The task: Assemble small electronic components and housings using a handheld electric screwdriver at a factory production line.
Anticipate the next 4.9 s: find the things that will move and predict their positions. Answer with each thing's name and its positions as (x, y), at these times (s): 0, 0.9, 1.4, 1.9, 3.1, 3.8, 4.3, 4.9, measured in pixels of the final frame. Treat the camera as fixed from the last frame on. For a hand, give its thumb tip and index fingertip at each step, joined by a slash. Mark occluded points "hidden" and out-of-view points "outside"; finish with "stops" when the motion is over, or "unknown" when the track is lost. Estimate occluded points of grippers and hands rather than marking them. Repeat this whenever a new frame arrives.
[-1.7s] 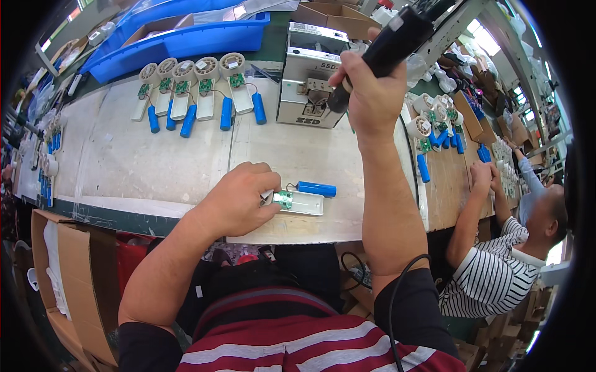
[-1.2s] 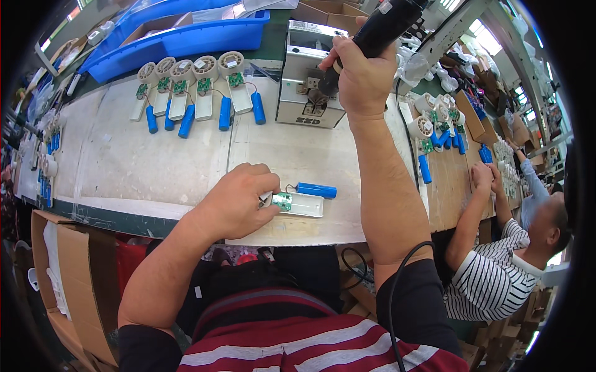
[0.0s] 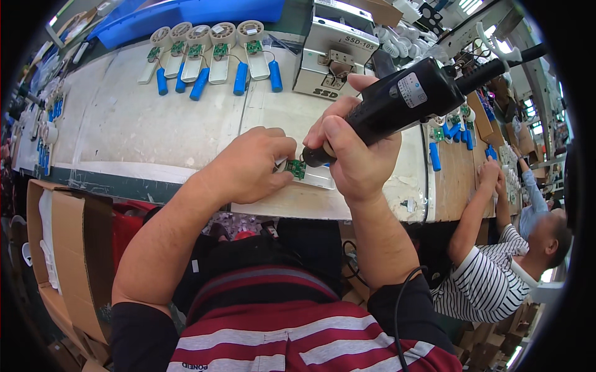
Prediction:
black electric screwdriver: (391, 105) (424, 39) (400, 20) (383, 16) (392, 22) (387, 113) (367, 109) (426, 102)
white fan housing with blue battery: (296, 170) (298, 171) (296, 171) (297, 172) (297, 172) (294, 168) (293, 170) (274, 173)
left hand: (284, 177)/(285, 161) (284, 177)/(284, 162) (284, 179)/(284, 163) (283, 178)/(283, 162) (285, 178)/(283, 162) (281, 175)/(286, 156) (281, 172)/(290, 155) (248, 178)/(258, 152)
right hand: (328, 119)/(348, 73) (391, 31)/(405, 10) (369, 12)/(385, 0) (354, 11)/outside (356, 23)/(371, 8) (320, 132)/(341, 78) (291, 144)/(311, 105) (392, 107)/(406, 90)

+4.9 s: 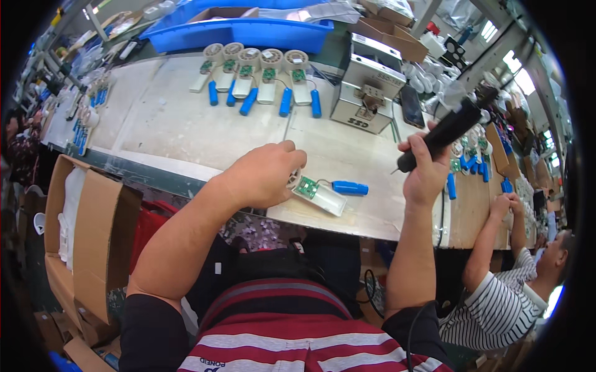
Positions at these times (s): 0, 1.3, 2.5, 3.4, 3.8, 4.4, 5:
black electric screwdriver: (443, 133) (419, 89) stops
white fan housing with blue battery: (307, 189) (185, 66) stops
white fan housing with blue battery: (453, 166) (454, 169) (337, 182) (338, 184) (331, 184) stops
left hand: (284, 190)/(295, 168) (165, 60)/(181, 41) (307, 182)/(326, 171) (323, 187)/(327, 177) (318, 185)/(326, 173) stops
right hand: (413, 136)/(426, 122) (443, 176)/(462, 172) (374, 195)/(381, 178) (342, 192)/(342, 175) (334, 195)/(337, 177) (333, 190)/(333, 174) (334, 190)/(334, 176)

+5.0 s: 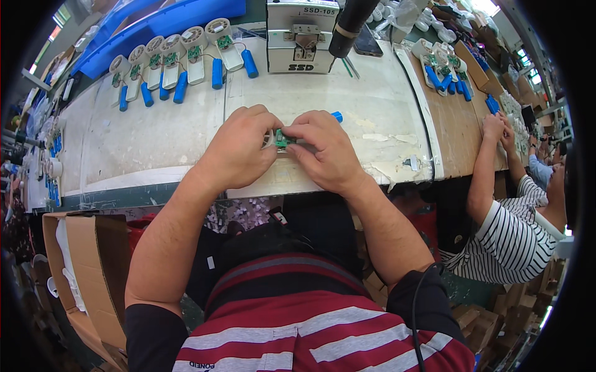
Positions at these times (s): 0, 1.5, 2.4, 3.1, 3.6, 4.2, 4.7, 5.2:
black electric screwdriver: (352, 22) (362, 5) outside (370, 9) (355, 54) (350, 60) outside outside
right hand: (293, 148)/(287, 134) (331, 20)/(365, 1) outside (319, 19)/outside (294, 78)/(306, 34) (288, 88)/(300, 48) outside outside

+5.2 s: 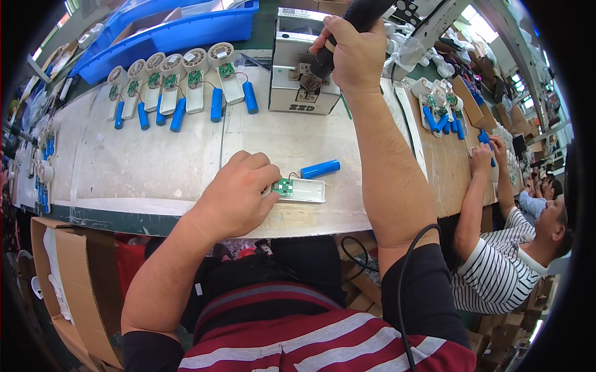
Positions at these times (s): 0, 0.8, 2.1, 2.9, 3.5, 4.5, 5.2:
black electric screwdriver: (354, 26) (342, 30) (341, 192) (297, 255) (413, 90) (399, 58) (399, 58)
white fan housing with blue battery: (285, 189) (282, 190) (279, 198) (278, 200) (276, 200) (113, 162) (92, 158)
left hand: (273, 195)/(275, 183) (272, 196)/(274, 183) (269, 198)/(276, 173) (269, 194)/(278, 173) (260, 199)/(267, 167) (103, 163)/(109, 145) (107, 180)/(104, 170)
right hand: (330, 18)/(341, 2) (316, 27)/(329, 3) (295, 147)/(313, 87) (275, 168)/(297, 113) (353, 119)/(368, 106) (344, 171)/(350, 148) (421, 151)/(432, 146)

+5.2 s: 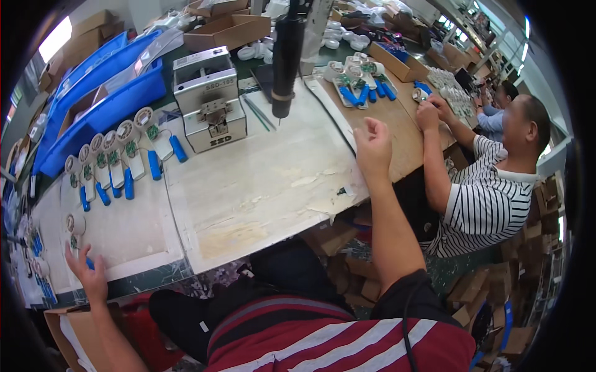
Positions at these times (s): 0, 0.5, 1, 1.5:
white fan housing with blue battery: (75, 242) (80, 230) (79, 228) (74, 239)
white fan housing with blue battery: (341, 81) (346, 84) (317, 139) (218, 213)
left hand: (94, 258)/(88, 250) (90, 259)/(88, 244) (87, 251)/(82, 236) (217, 226)/(204, 187)
right hand: (353, 130)/(362, 120) (336, 97)/(347, 87) (325, 157)/(325, 138) (256, 213)/(237, 204)

